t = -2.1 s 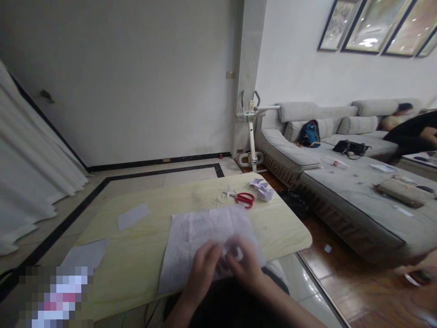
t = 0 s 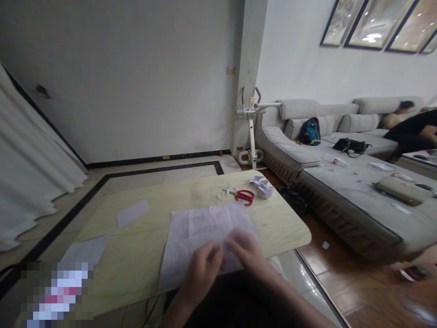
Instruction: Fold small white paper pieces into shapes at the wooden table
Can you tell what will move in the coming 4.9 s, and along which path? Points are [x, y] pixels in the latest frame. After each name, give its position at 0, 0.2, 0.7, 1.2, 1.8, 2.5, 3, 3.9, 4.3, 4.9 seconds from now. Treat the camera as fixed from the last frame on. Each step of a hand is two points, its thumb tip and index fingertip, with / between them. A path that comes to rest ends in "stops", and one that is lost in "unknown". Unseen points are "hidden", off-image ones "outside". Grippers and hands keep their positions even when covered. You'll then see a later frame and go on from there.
small white folded paper piece: [223, 246] [227, 246] [221, 243] [222, 247] [222, 251] [220, 258] [221, 256] [220, 250] [220, 250] [223, 256]
left hand: [222, 250]/[222, 261] [226, 249]/[226, 259] [218, 243]/[218, 246] [221, 248]/[224, 252] [222, 256]/[223, 266] [226, 261]/[220, 276] [225, 261]/[219, 277] [220, 254]/[216, 265] [222, 256]/[219, 266] [222, 260]/[219, 273]
right hand: [225, 239]/[230, 248] [228, 235]/[234, 245] [225, 243]/[228, 252] [224, 244]/[224, 250] [222, 246]/[228, 257] [221, 252]/[231, 265] [220, 252]/[230, 266] [221, 253]/[224, 261] [221, 249]/[226, 259] [221, 250]/[229, 261]

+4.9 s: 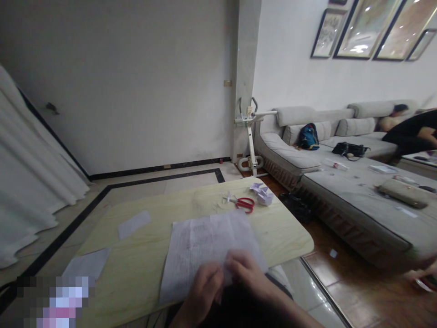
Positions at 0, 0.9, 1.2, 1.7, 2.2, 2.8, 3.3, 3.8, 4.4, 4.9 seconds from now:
small white folded paper piece: [225, 267] [223, 265] [221, 260] [222, 259] [222, 257] [223, 256] [223, 256] [223, 257] [219, 253] [219, 252]
left hand: [224, 271]/[221, 285] [227, 268]/[224, 286] [220, 262]/[219, 269] [220, 261]/[218, 267] [218, 257]/[216, 272] [218, 258]/[224, 258] [219, 259]/[223, 264] [218, 257]/[222, 261] [211, 248]/[214, 248] [210, 244]/[213, 248]
right hand: [223, 260]/[232, 272] [224, 260]/[232, 271] [225, 260]/[232, 273] [224, 262]/[230, 273] [225, 257]/[230, 268] [226, 258]/[226, 260] [225, 257]/[226, 262] [226, 255]/[227, 261] [230, 251]/[232, 257] [230, 252]/[231, 257]

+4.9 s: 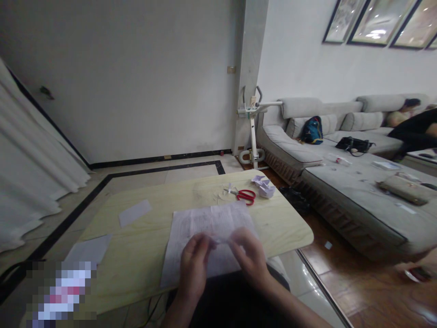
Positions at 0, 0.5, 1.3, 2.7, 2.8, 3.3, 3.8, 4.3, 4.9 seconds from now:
small white folded paper piece: [219, 241] [218, 244] [220, 251] [218, 249] stops
left hand: [211, 234]/[213, 238] [209, 239]/[214, 240] [220, 249]/[222, 251] [222, 249]/[225, 250] [221, 247]/[224, 249] [219, 245]/[221, 257] [220, 246]/[220, 259] [216, 241]/[217, 261] [215, 239]/[218, 256]
right hand: [230, 242]/[231, 247] [227, 245]/[227, 248] [229, 249]/[229, 255] [229, 251]/[226, 244] [227, 252]/[224, 246] [226, 245]/[227, 250] [225, 245]/[226, 249] [223, 248]/[222, 260] [224, 245]/[228, 259]

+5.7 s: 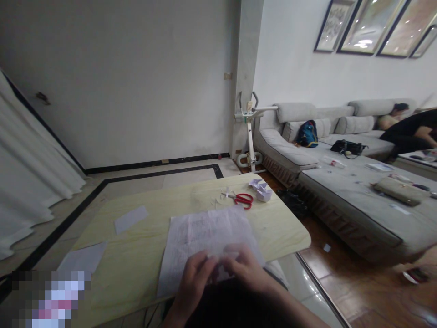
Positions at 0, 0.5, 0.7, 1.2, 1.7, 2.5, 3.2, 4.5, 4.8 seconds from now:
small white folded paper piece: [215, 258] [216, 257] [216, 257] [213, 256] [216, 260] [217, 256] [214, 256] [213, 247] [213, 247]
left hand: [214, 256]/[214, 261] [210, 255]/[210, 256] [209, 254]/[208, 259] [216, 256]/[215, 258] [214, 259]/[213, 258] [208, 253]/[208, 254] [216, 258]/[216, 265] [217, 248]/[216, 249] [218, 249]/[217, 252]
right hand: [221, 260]/[225, 253] [222, 256]/[227, 273] [222, 255]/[227, 273] [222, 250]/[227, 272] [224, 259]/[229, 268] [220, 261]/[219, 257] [222, 255]/[224, 264] [221, 251]/[216, 250] [222, 251]/[218, 250]

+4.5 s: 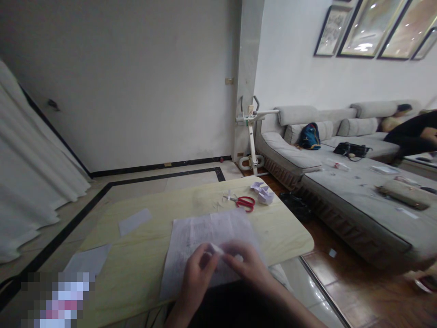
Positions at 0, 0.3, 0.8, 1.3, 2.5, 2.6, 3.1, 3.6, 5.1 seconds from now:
right hand: [222, 255]/[217, 253] [223, 254]/[219, 254] [223, 254]/[219, 254] [223, 253]/[219, 255] [226, 257]/[220, 254] [227, 256]/[219, 250] [226, 257]/[217, 248] [229, 252]/[227, 256] [226, 256]/[227, 261]

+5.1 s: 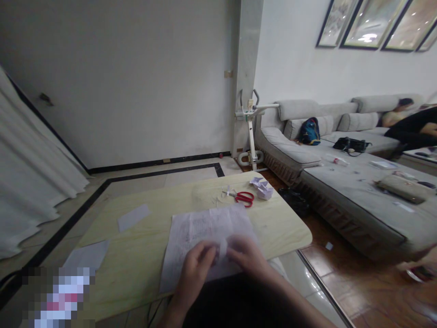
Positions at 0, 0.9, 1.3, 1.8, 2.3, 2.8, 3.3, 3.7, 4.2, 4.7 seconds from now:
small white folded paper piece: [222, 247] [223, 250] [224, 253] [225, 257] [225, 250] [223, 246] [224, 246] [224, 248] [225, 248] [223, 245]
left hand: [216, 247]/[219, 249] [221, 254]/[222, 254] [219, 260]/[223, 259] [221, 263]/[226, 262] [220, 257]/[225, 253] [219, 252]/[224, 254] [220, 249]/[223, 246] [219, 248]/[222, 246] [221, 260]/[225, 241] [216, 248]/[217, 238]
right hand: [226, 251]/[227, 255] [226, 250]/[226, 253] [227, 254]/[226, 256] [229, 259]/[227, 259] [228, 253]/[228, 256] [229, 252]/[225, 245] [232, 246]/[227, 248] [230, 248]/[225, 253] [234, 244]/[230, 251] [231, 243]/[227, 243]

